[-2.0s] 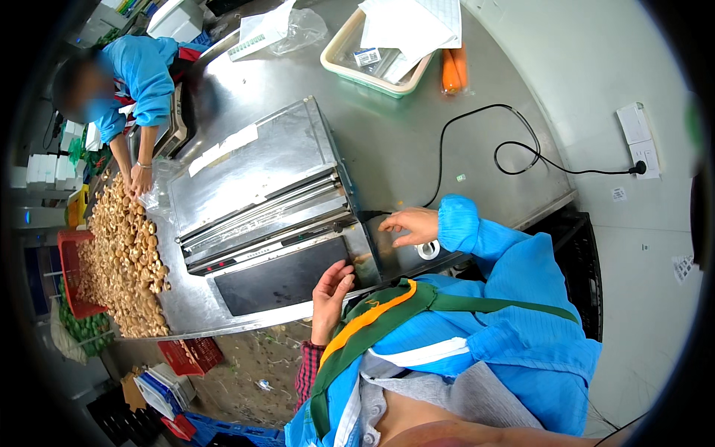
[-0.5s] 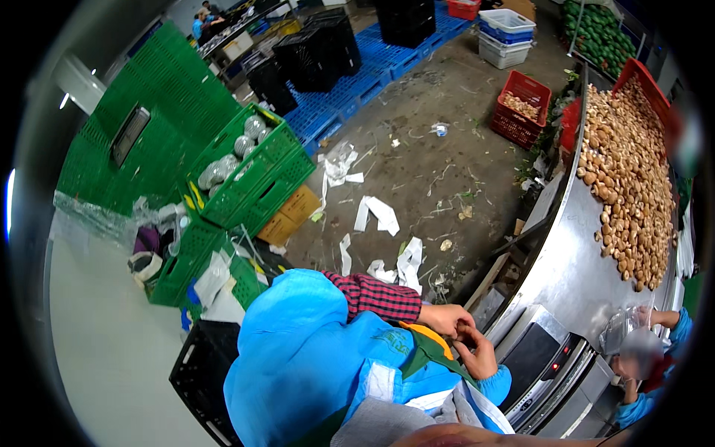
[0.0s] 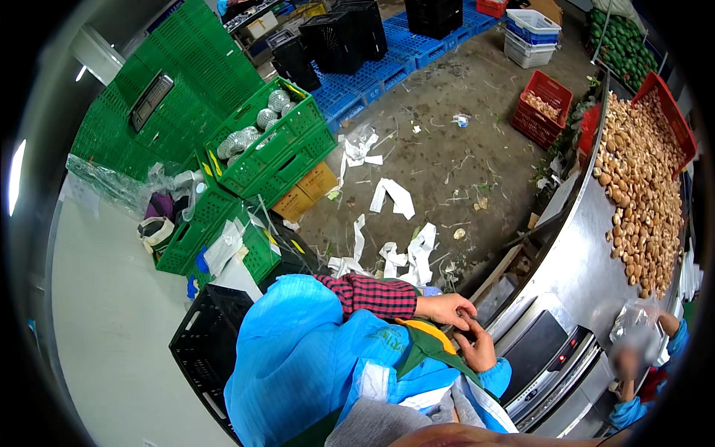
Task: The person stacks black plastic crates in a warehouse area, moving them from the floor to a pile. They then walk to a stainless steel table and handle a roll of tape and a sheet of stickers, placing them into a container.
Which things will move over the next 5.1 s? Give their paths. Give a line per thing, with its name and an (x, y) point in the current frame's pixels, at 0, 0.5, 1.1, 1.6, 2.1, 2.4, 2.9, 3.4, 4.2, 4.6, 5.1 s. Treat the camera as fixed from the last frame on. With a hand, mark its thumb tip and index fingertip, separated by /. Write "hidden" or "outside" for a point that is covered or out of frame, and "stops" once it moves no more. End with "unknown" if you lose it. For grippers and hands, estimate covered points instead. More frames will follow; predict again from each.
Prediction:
full green sticker sheet: outside outside outside outside outside outside outside outside (399, 445) stops
left hand: (466, 328)/(475, 316) (466, 338)/(477, 323) (452, 345)/(475, 328) (444, 371)/(472, 369) (434, 396)/(447, 406) (424, 422)/(438, 427) (418, 436)/(432, 436) (421, 437)/(430, 439) (425, 445)/(437, 443) outside outside
right hand: (458, 336)/(463, 316) (463, 340)/(463, 326) (454, 352)/(453, 339) (441, 373)/(444, 360) outside/(432, 444) outside outside outside outside outside outside

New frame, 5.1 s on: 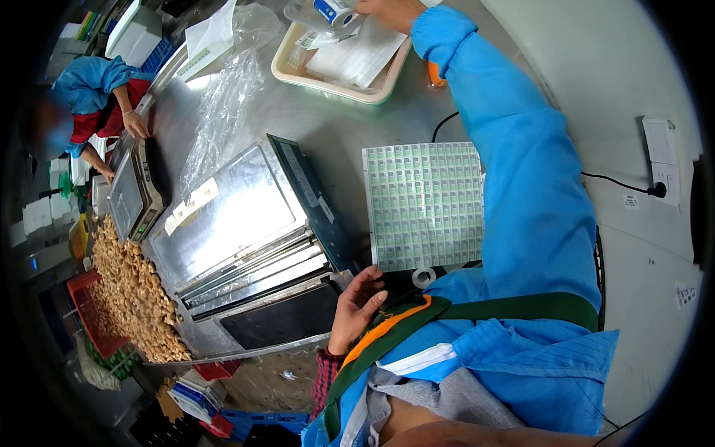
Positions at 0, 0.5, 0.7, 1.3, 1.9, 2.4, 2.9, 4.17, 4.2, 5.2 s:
full green sticker sheet: (426, 205) (426, 205) (426, 205) (426, 205) (418, 196) (421, 186) (439, 185) (315, 329) (318, 331) (355, 325)
clear plastic container: (324, 11) (471, 48) (512, 82) (505, 109) (522, 140) (522, 140) (522, 140) (492, 111) (490, 109) (365, 35)
blue and white label roll: (333, 10) (467, 48) (500, 91) (483, 113) (494, 128) (494, 128) (494, 128) (477, 115) (475, 113) (386, 20)
folded, mostly used sticker sheet: (324, 37) (430, 66) (468, 107) (516, 98) stops
narrow pale sticker sheet: (366, 54) (366, 54) (380, 28) (361, 7) (433, 81) stops
left hand: (386, 295)/(377, 269) (392, 125)/(380, 108) (374, 75)/(363, 56) (312, 43)/(307, 20) (400, 281)/(422, 235) (403, 242)/(413, 236) (374, 215)/(368, 184) (282, 412)/(275, 402) (286, 418)/(279, 409) (316, 390)/(304, 377)
right hand: (370, 13)/(365, 13) (500, 67)/(489, 62) (520, 113)/(511, 106) (501, 137)/(494, 132) (474, 242)/(467, 215) (468, 250)/(463, 230) (538, 216)/(531, 202) (505, 137)/(501, 126) (504, 134)/(498, 126) (410, 48)/(396, 46)

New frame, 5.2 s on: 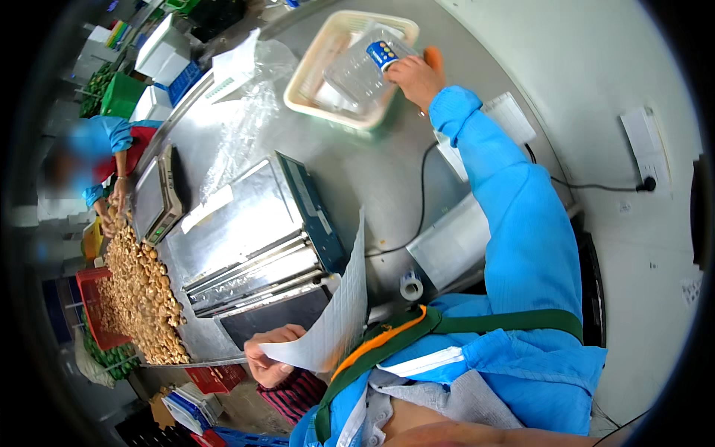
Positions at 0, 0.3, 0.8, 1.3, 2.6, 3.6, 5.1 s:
full green sticker sheet: (338, 318) (334, 300) (356, 272) (364, 271) (392, 303) (368, 309) (370, 242)
blue and white label roll: (382, 56) (353, 68) (342, 82) (342, 82) (342, 82) hidden hidden
folded, mostly used sticker sheet: (497, 125) (497, 125) (486, 134) (499, 99) (492, 136) outside outside
left hand: (289, 363)/(279, 346) (293, 346)/(295, 336) (313, 324)/(315, 312) (316, 325)/(320, 312) (335, 362)/(336, 352) (320, 372)/(314, 364) (335, 320)/(340, 299)
right hand: (403, 80)/(391, 78) (379, 82)/(365, 69) (486, 152)/(482, 131) (319, 30)/(315, 3) (506, 152)/(497, 145) (410, 134)/(399, 119) (381, 70)/(380, 72)

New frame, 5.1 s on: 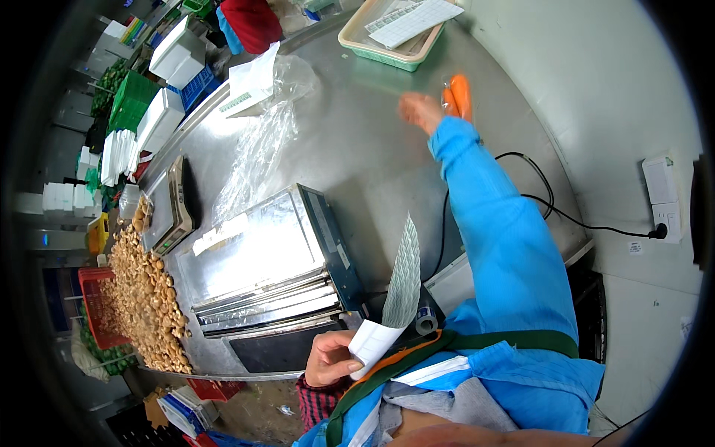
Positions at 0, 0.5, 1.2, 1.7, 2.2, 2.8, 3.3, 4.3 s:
full green sticker sheet: (397, 296) (396, 320) (347, 323) (346, 319) (427, 170) (462, 142) (470, 158) (470, 158)
left hand: (356, 365)/(362, 346) (355, 370)/(359, 352) (299, 381)/(286, 350) (304, 383)/(289, 361) (305, 362)/(289, 338) (335, 353)/(331, 333) (350, 360)/(355, 341) (395, 418)/(404, 409)
right hand: (405, 99)/(403, 100) (413, 240)/(396, 237) (419, 284)/(402, 286) (417, 286)/(406, 282) (513, 181)/(505, 173) (465, 211)/(461, 188) (399, 351)/(393, 339) (406, 411)/(408, 402)

